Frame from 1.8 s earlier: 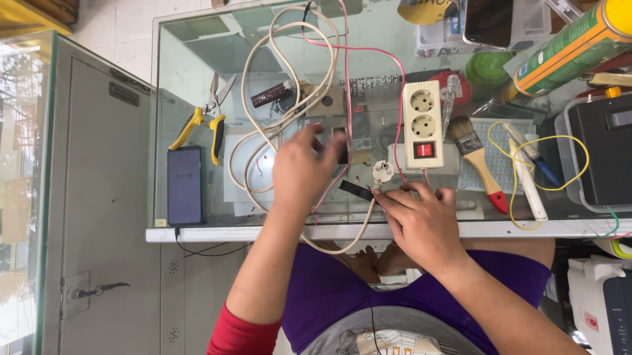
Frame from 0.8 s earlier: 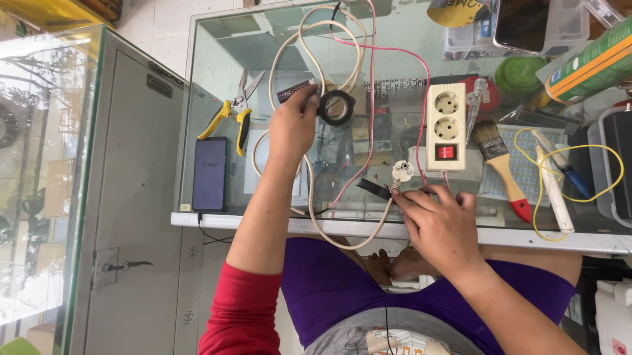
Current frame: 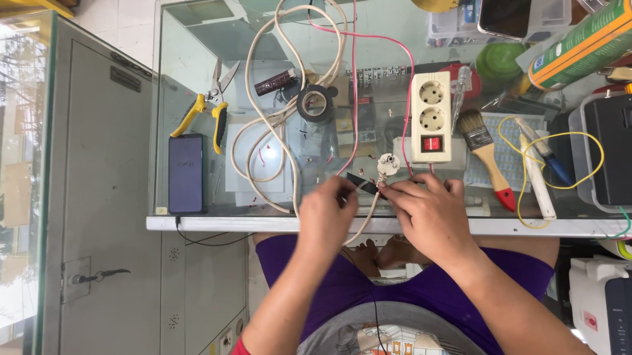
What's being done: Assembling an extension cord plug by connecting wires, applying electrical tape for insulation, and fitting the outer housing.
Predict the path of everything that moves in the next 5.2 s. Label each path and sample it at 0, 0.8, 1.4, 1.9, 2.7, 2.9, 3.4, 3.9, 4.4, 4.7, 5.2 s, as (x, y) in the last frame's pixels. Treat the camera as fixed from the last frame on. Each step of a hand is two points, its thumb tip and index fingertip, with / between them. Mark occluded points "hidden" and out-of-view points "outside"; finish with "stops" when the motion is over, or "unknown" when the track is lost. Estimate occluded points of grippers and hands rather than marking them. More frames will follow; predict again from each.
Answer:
left hand: (351, 193)/(351, 188) (359, 189)/(360, 185) (369, 196)/(369, 193) (369, 202)/(373, 194) (377, 204)/(378, 195) (376, 203)/(378, 195) (376, 204)/(378, 196) (381, 207)/(377, 195) (376, 203)/(376, 196) stops

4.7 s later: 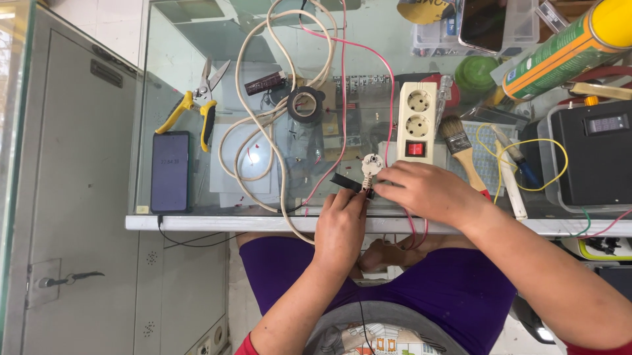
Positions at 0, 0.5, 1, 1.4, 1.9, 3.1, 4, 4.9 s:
white plug with cord: (371, 166) (371, 166) (371, 164) (370, 165) (369, 167) (376, 191) (393, 210) (402, 207)
strip of black tape: (347, 182) (346, 183) (340, 182) (334, 178) (345, 183) (356, 191) (364, 204) (376, 202)
left hand: (363, 201)/(364, 195) (362, 201)/(363, 199) (358, 202)/(357, 206) (355, 208)/(359, 206) (359, 204)/(360, 192) (345, 194)/(343, 200) (367, 215)/(365, 210) (372, 212)/(374, 209)
right hand: (385, 188)/(379, 191) (372, 193)/(372, 193) (368, 184)/(362, 193) (364, 181)/(363, 191) (386, 180)/(377, 176) (385, 192)/(380, 187) (387, 220)/(377, 203) (391, 214)/(379, 204)

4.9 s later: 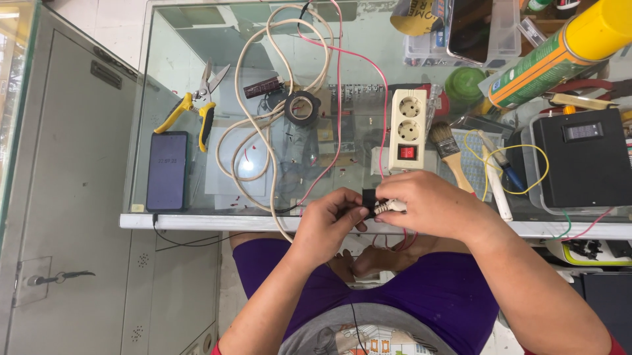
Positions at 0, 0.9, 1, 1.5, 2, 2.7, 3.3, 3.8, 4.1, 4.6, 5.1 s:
white plug with cord: (393, 206) (391, 213) (392, 213) (393, 212) (393, 213) (403, 211) (410, 203) (407, 182) (406, 191) stops
strip of black tape: (368, 201) (370, 205) (370, 207) (369, 202) (372, 205) (380, 214) (376, 204) (373, 196) (367, 197) (372, 196) (378, 198)
left hand: (364, 211)/(366, 207) (361, 211)/(363, 208) (357, 210)/(363, 206) (360, 225)/(362, 215) (365, 223)/(363, 207) (373, 231)/(380, 226) (365, 223)/(374, 196) (367, 211)/(375, 212) (365, 211)/(371, 212) (368, 213)/(371, 205) (369, 212)/(374, 202)
right hand: (383, 213)/(371, 203) (379, 220)/(378, 215) (379, 219)/(378, 215) (383, 218)/(379, 210) (384, 215)/(384, 212) (391, 210)/(392, 208) (402, 217)/(392, 181) (412, 192)/(404, 148) (403, 203)/(406, 159) (384, 217)/(405, 158) (384, 213)/(401, 157)

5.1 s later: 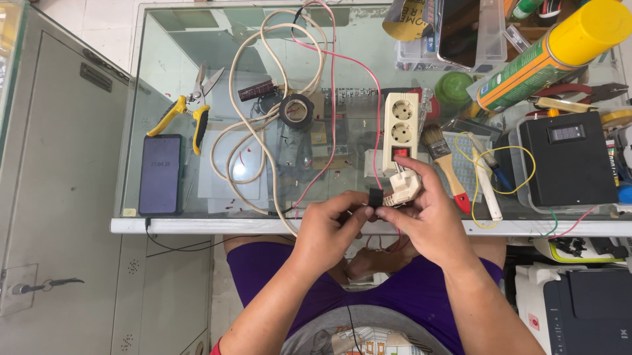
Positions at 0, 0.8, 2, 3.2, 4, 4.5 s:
white plug with cord: (404, 186) (419, 183) (425, 184) (435, 227) (437, 197) (438, 211)
strip of black tape: (375, 198) (380, 206) (388, 207) (384, 214) (395, 209) (390, 220)
left hand: (367, 211)/(372, 202) (363, 224)/(365, 195) (372, 208)/(373, 181) (384, 203)/(387, 226) (382, 219)/(394, 216) (389, 213)/(392, 222)
right hand: (381, 213)/(398, 157) (394, 208)/(419, 148) (385, 215)/(427, 139) (392, 224)/(426, 192) (406, 211)/(431, 164) (403, 216)/(433, 177)

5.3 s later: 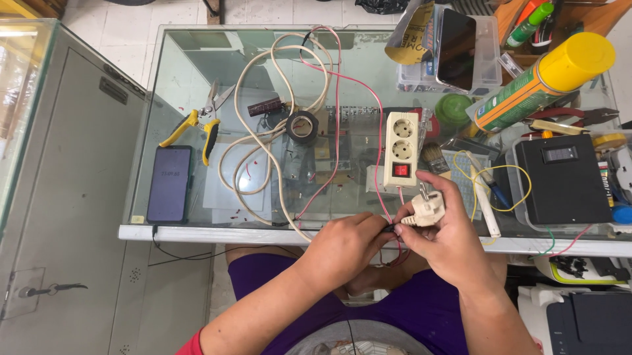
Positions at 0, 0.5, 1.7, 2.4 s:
white plug with cord: (427, 209) (416, 203) (412, 209) (403, 204)
strip of black tape: (389, 228) (382, 223) (375, 220) (378, 219)
left hand: (392, 238)/(378, 231) (385, 229)/(384, 220) (378, 231)/(378, 218) (377, 227)/(380, 208)
right hand: (400, 227)/(415, 178) (415, 215)/(412, 180) (429, 235)/(411, 214) (403, 198)/(400, 194)

